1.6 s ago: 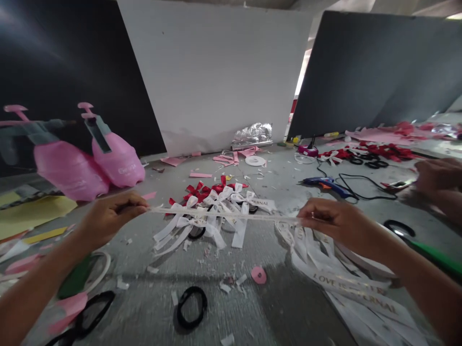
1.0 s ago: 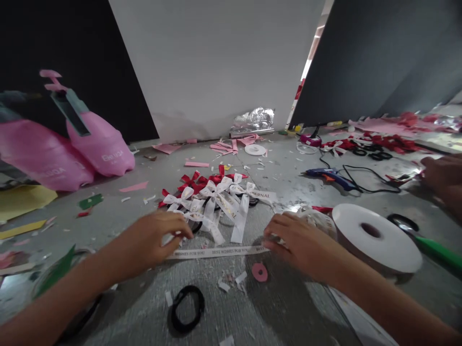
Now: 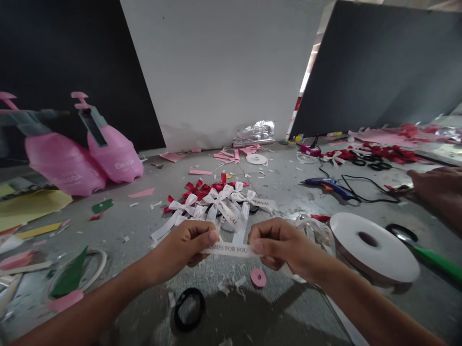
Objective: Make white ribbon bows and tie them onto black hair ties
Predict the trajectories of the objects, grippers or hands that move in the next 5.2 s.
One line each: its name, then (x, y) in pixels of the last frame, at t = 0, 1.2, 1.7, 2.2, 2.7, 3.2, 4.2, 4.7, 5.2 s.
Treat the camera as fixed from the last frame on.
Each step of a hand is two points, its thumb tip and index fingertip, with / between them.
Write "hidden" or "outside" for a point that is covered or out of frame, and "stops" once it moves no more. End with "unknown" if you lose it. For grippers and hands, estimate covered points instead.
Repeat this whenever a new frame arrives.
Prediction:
white printed ribbon: (232, 249) (239, 247) (221, 271) (212, 276) (213, 274) (217, 266) (212, 268) (209, 273) (212, 261)
left hand: (220, 233)/(206, 251) (223, 223)/(224, 212) (204, 264)/(202, 247) (201, 259)/(199, 261) (223, 285)/(209, 250) (225, 276)/(221, 257) (196, 257)/(196, 262) (192, 266)/(191, 252) (208, 271)/(200, 242)
right hand: (251, 246)/(260, 255) (264, 226)/(261, 212) (242, 257)/(239, 248) (222, 287)/(219, 271) (222, 290)/(217, 266) (226, 274)/(224, 258) (225, 266)/(225, 262) (225, 280)/(227, 269) unknown

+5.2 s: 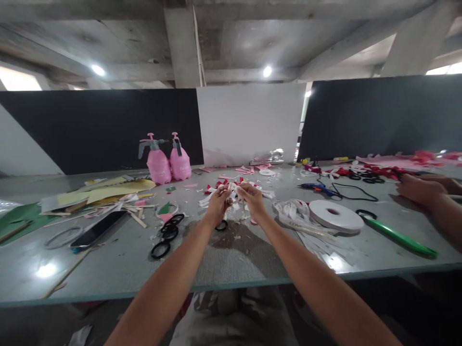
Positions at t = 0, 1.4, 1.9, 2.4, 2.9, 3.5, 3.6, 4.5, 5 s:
left hand: (232, 191)/(229, 188) (236, 199)/(232, 189) (229, 196)/(228, 196) (236, 198)/(232, 198) (235, 198)/(232, 198) (224, 190)/(225, 193) (224, 189)/(224, 191) (233, 195)/(231, 191) (232, 193)/(230, 187)

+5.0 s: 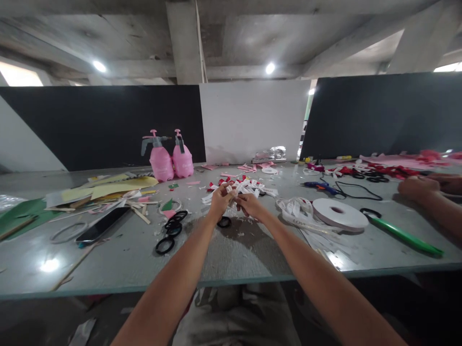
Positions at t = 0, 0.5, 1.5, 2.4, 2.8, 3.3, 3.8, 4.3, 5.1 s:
left hand: (236, 191)/(233, 185) (235, 191)/(234, 196) (238, 192)/(237, 198) (235, 190)/(234, 193) (230, 186)/(229, 192) (237, 193)/(238, 193) (240, 194)/(241, 189) (239, 192)/(238, 185) (233, 188)/(234, 193)
right hand: (233, 199)/(237, 208) (233, 198)/(237, 208) (246, 187)/(248, 193) (242, 188)/(242, 194) (237, 193)/(242, 198) (244, 189)/(247, 195) (240, 192)/(245, 197) (241, 192)/(239, 189) (241, 192)/(242, 190)

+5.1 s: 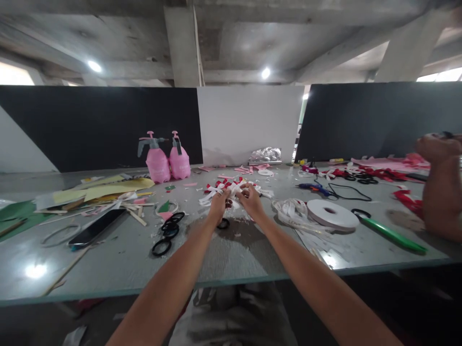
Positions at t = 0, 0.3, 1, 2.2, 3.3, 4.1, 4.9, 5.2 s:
white printed ribbon: (234, 193) (232, 195) (236, 192) (236, 193) (234, 187) (237, 216) (241, 219) (241, 224)
left hand: (230, 188)/(230, 193) (230, 188)/(230, 193) (236, 196)/(235, 186) (238, 194)/(237, 186) (227, 190)/(232, 172) (234, 219)/(234, 205) (241, 222)/(235, 201) (237, 226)/(231, 201)

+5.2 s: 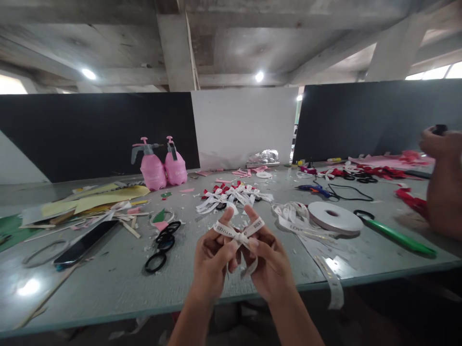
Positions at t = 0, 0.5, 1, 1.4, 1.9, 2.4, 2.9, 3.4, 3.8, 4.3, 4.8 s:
white printed ribbon: (240, 237) (235, 246) (235, 245) (238, 247) (238, 240) (248, 239) (250, 241) (249, 238) (246, 232) (272, 230) (257, 241)
left hand: (236, 241)/(229, 211) (239, 259)/(227, 212) (223, 262)/(223, 215) (236, 257)/(234, 217) (239, 238)/(230, 216) (250, 245)/(239, 219) (242, 239)/(237, 217) (251, 239)/(240, 219) (245, 233)/(238, 215) (257, 242)/(249, 223) (260, 242)/(257, 245)
right hand: (249, 240)/(249, 208) (241, 250)/(235, 214) (249, 252)/(240, 215) (247, 254)/(241, 214) (245, 253)/(237, 227) (254, 242)/(252, 220) (258, 243)/(253, 214) (252, 252)/(250, 222) (252, 240)/(246, 237) (275, 229)/(274, 237) (265, 234)/(265, 247)

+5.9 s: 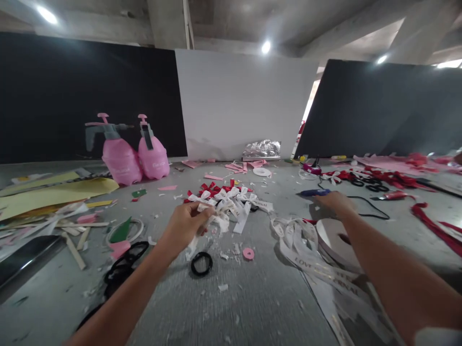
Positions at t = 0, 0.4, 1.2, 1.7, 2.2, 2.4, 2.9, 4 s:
white printed ribbon: (204, 205) (205, 209) (212, 220) (211, 219) (210, 219) (209, 215) (188, 207) (193, 220)
blue hot glue gun: (314, 193) (279, 185) (256, 208) (255, 208) (254, 210) (260, 203) (297, 180) (314, 231)
black hair tie: (201, 264) (201, 264) (201, 264) (201, 264) (201, 264) (201, 264) (201, 264) (212, 240)
left hand: (217, 208)/(215, 212) (216, 207)/(213, 214) (220, 216)/(213, 230) (217, 215)/(213, 226) (216, 216)/(213, 226) (215, 215)/(214, 223) (196, 199)/(197, 202) (194, 211)/(197, 209)
right hand: (315, 191)/(323, 196) (275, 194)/(283, 192) (256, 215)/(262, 216) (256, 216)/(265, 219) (255, 217)/(262, 213) (258, 211)/(266, 208) (301, 185)/(311, 180) (214, 239)/(213, 231)

